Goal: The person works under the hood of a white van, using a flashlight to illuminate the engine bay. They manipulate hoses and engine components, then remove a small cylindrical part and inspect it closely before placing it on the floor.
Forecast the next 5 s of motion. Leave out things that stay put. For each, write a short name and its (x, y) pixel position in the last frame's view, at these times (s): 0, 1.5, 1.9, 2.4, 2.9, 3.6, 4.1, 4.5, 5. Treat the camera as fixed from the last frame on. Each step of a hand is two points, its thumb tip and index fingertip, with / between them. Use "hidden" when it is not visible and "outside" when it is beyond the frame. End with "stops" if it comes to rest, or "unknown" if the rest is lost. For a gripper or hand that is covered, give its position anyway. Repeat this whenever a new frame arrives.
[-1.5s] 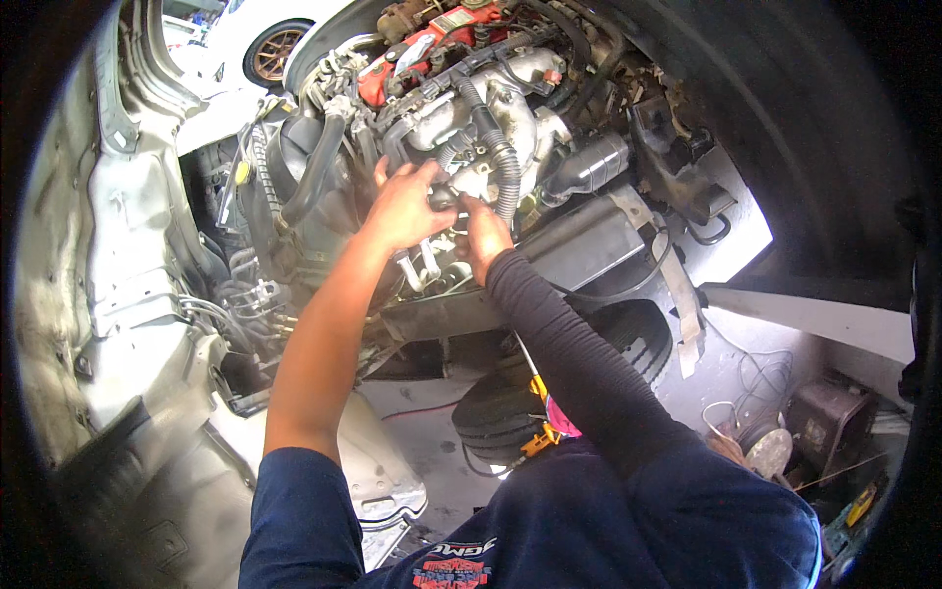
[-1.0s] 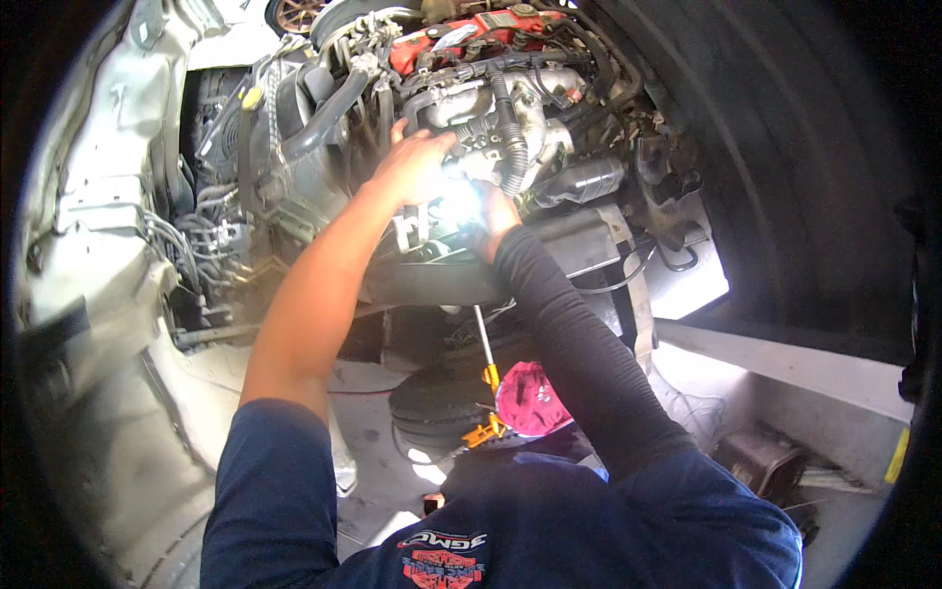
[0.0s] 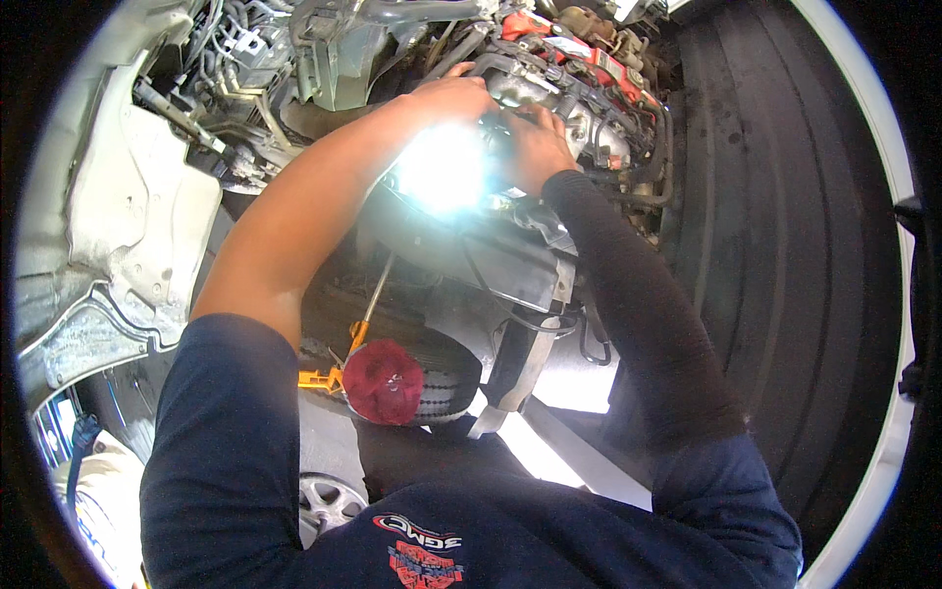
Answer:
left hand: (476, 151)/(488, 118) (473, 162)/(459, 150) (473, 155)/(459, 142) (468, 151)/(461, 141) (462, 167)/(457, 150) (472, 156)/(458, 147) (464, 160)/(451, 156) stops
right hand: (491, 159)/(504, 114) (489, 150)/(487, 115) (488, 125)/(487, 111) (484, 131)/(483, 120) (479, 135)/(479, 127) (485, 140)/(480, 132) (483, 133)/(476, 121) (486, 143)/(481, 134) (488, 144)/(482, 134)

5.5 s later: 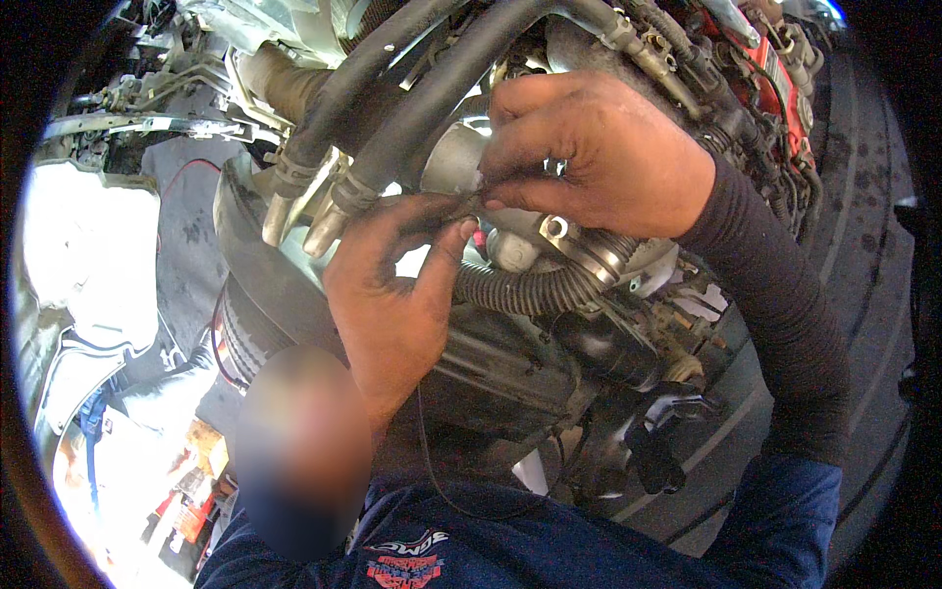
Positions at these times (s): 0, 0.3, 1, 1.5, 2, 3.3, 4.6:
metal hose clamp: (471, 202) (474, 201) (477, 206) (479, 209) (476, 205) (487, 191) (466, 196)
left hand: (460, 226)/(443, 201) (461, 228)/(448, 203) (468, 229)/(452, 205) (473, 230)/(457, 204) (461, 228)/(450, 207) (474, 217)/(469, 192) (450, 222)/(425, 199)
right hand: (507, 203)/(500, 178) (506, 199)/(501, 175) (503, 194)/(500, 175) (508, 196)/(506, 179) (505, 190)/(499, 154) (513, 170)/(532, 142) (514, 170)/(521, 145)

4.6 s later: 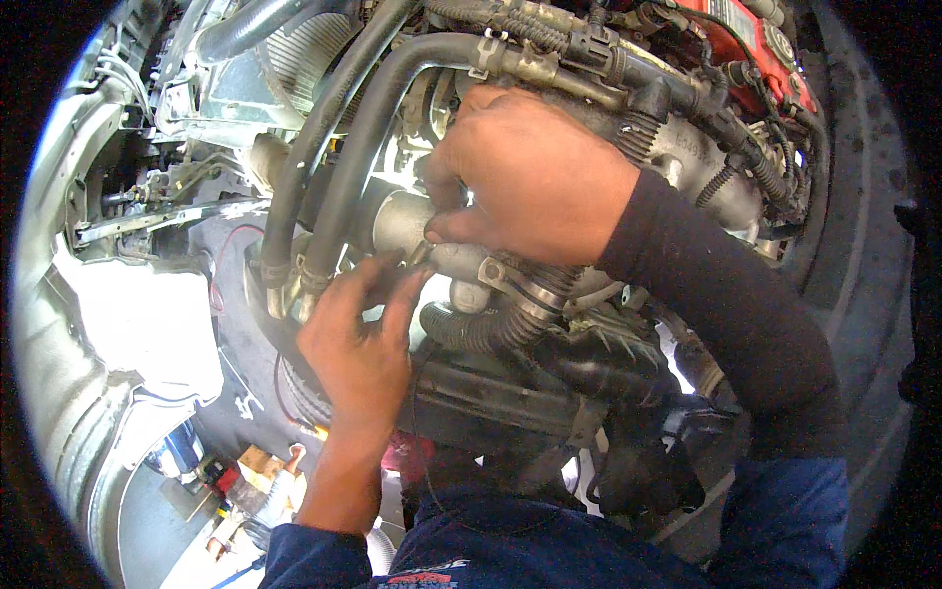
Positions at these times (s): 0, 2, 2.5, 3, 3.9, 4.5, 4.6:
metal hose clamp: (419, 252) (421, 263) (421, 258) (423, 254) (426, 250) (417, 231) (414, 226)
left hand: (415, 275)/(390, 261) (409, 291)/(391, 272) (420, 287)/(398, 278) (419, 283)/(397, 274) (421, 268)/(400, 268) stops
right hand: (452, 220)/(458, 193) (449, 223)/(453, 199) (448, 225)/(455, 195) (446, 227)/(456, 197) (452, 235)/(454, 189) (442, 256)/(462, 204) (441, 247)/(460, 205)

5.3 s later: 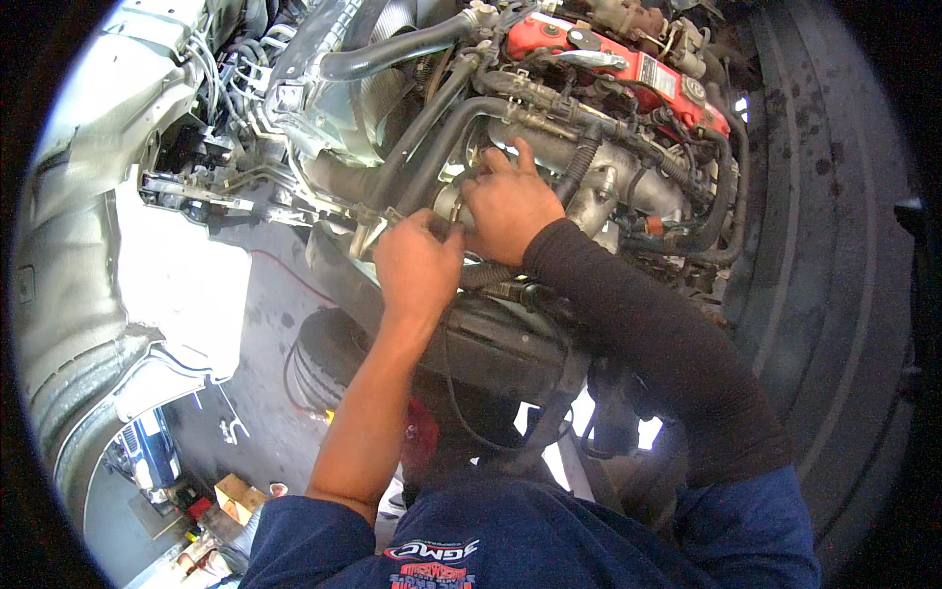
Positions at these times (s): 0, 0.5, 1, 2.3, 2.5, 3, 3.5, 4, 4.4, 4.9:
metal hose clamp: (456, 214) (474, 219) (483, 232) (491, 242) (490, 242) (488, 234) (474, 231) (460, 216) stops
left hand: (457, 231)/(439, 230) (475, 233)/(465, 227) (480, 252)/(473, 242) (495, 261)/(475, 253) (494, 260)/(475, 245) (494, 252)/(478, 232) (474, 248)/(458, 240) (458, 239)/(441, 224) (450, 239)/(437, 230) (455, 226)/(438, 214)
right hand: (473, 229)/(481, 200) (479, 233)/(481, 189) (486, 241)/(485, 192) (494, 226)/(495, 191) (500, 224)/(501, 192) (483, 218)/(491, 190) (477, 208)/(494, 184) (476, 206)/(475, 192) (477, 212)/(467, 199) (473, 206)/(466, 191)

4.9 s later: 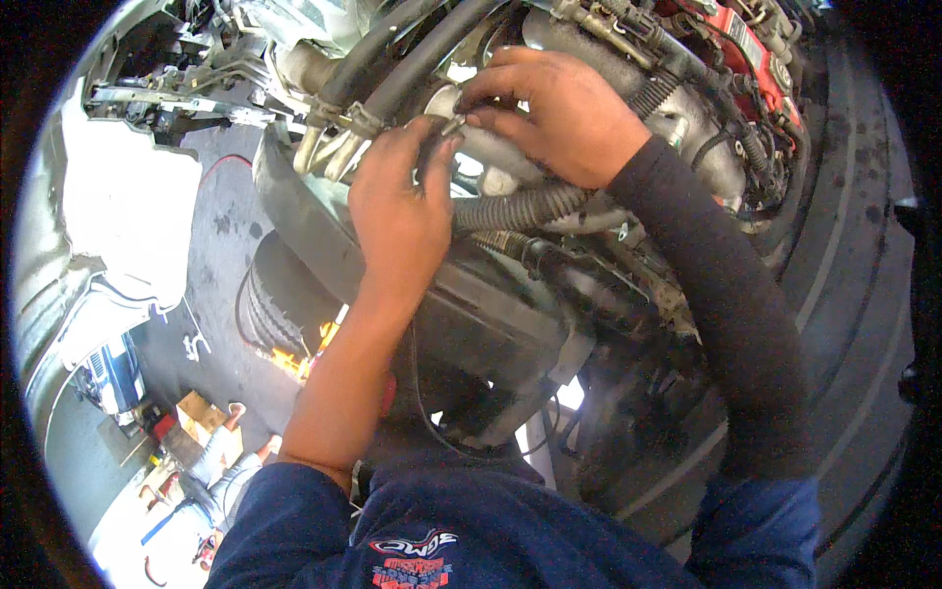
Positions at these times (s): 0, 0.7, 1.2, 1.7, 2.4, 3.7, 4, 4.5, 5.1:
left hand: (452, 143)/(430, 123) (459, 147)/(441, 124) (457, 147)/(434, 132) (447, 153)/(433, 137) (451, 152)/(441, 127) (463, 165)/(455, 130) (468, 156)/(464, 126) (477, 155)/(473, 129) (465, 162)/(453, 149)
right hand: (483, 120)/(477, 97) (495, 127)/(484, 106) (490, 130)/(483, 110) (484, 124)/(476, 107) (504, 125)/(485, 108) (529, 90)/(530, 71) (526, 82)/(543, 69) (541, 77)/(555, 64) (551, 82)/(552, 58)

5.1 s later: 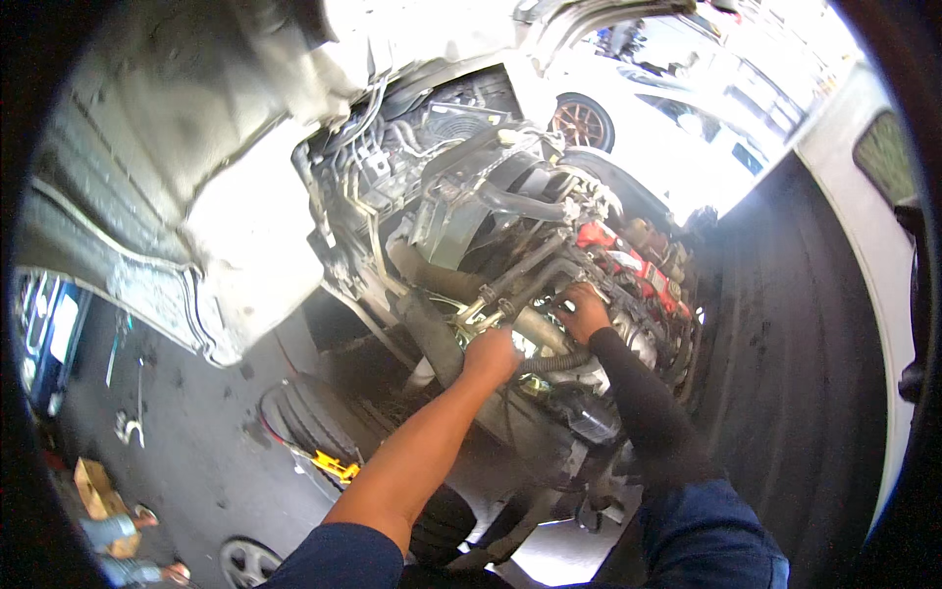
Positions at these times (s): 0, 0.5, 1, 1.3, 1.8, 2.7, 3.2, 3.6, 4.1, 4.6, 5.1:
left hand: (513, 351)/(505, 344) (423, 427)/(419, 403) unknown
right hand: (556, 315)/(558, 302) (562, 393)/(508, 417) unknown

